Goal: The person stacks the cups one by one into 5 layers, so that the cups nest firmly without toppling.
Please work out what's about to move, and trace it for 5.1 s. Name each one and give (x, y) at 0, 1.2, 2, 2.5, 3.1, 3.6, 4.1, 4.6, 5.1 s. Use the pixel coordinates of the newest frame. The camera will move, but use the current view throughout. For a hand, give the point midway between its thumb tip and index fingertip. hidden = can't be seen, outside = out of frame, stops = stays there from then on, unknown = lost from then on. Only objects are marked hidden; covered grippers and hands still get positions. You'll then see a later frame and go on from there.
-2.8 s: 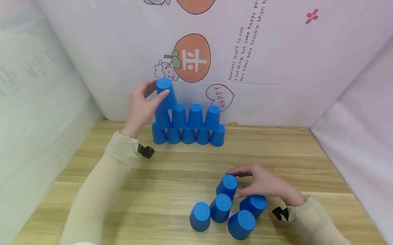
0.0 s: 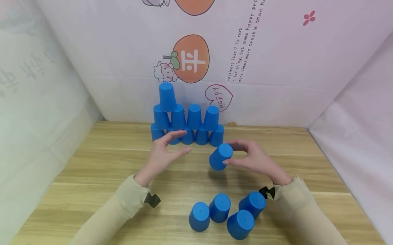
blue plastic cup: (221, 157) (214, 110) (206, 97) stops
blue plastic cup: (200, 216) (200, 216) (200, 216) (199, 215) (189, 177) (182, 150) (184, 121) (181, 85) (179, 72)
left hand: (192, 140) (200, 184) (206, 209) (206, 211) (193, 172) (184, 145) (185, 113) (182, 74) (180, 60)
right hand: (228, 153) (221, 104) (210, 90) (211, 93) (226, 116) (229, 138) (225, 167) (223, 189) (223, 194)

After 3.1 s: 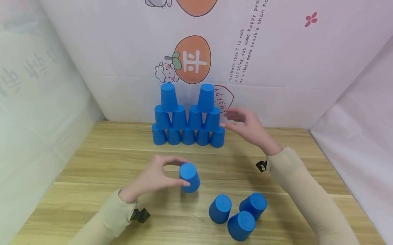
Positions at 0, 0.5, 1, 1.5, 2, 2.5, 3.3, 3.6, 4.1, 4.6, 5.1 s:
blue plastic cup: (190, 178) (183, 150) (186, 121) (183, 86) (181, 72) (186, 94) stops
blue plastic cup: (220, 209) (220, 209) (220, 209) (220, 209) (220, 209) (220, 209) (220, 204) (223, 187) (231, 161) (229, 149) (228, 137)
left hand: (194, 173) (185, 145) (186, 113) (183, 75) (182, 60) (190, 84) (191, 83) (192, 82) (198, 108) (204, 140) (221, 180)
right hand: (227, 117) (230, 139) (226, 167) (224, 190) (224, 194) (224, 201) (225, 199) (229, 182) (239, 158) (238, 145) (236, 134)

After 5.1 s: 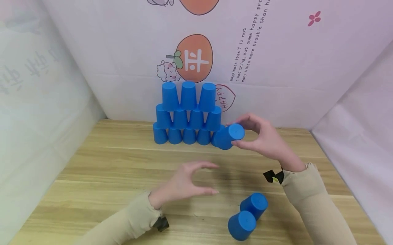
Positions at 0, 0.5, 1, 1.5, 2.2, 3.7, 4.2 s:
blue plastic cup: (230, 137) (230, 127) (227, 107) (214, 83) (199, 71) stops
blue plastic cup: (242, 225) (242, 225) (244, 228) (236, 229) (234, 229) (221, 202) (188, 136)
left hand: (222, 179) (244, 214) (253, 224) (244, 224) (241, 224) (228, 198) (192, 131)
right hand: (237, 133) (239, 120) (235, 96) (221, 71) (203, 56) (241, 84) (252, 133)

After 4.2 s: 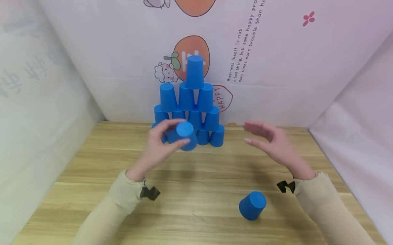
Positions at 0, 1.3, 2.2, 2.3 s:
blue plastic cup: (187, 136) (173, 69) (174, 72) (174, 73)
blue plastic cup: (252, 206) (252, 206) (239, 140) (237, 127)
left hand: (191, 131) (174, 56) (176, 69) (175, 71)
right hand: (249, 132) (258, 204) (239, 138) (236, 124)

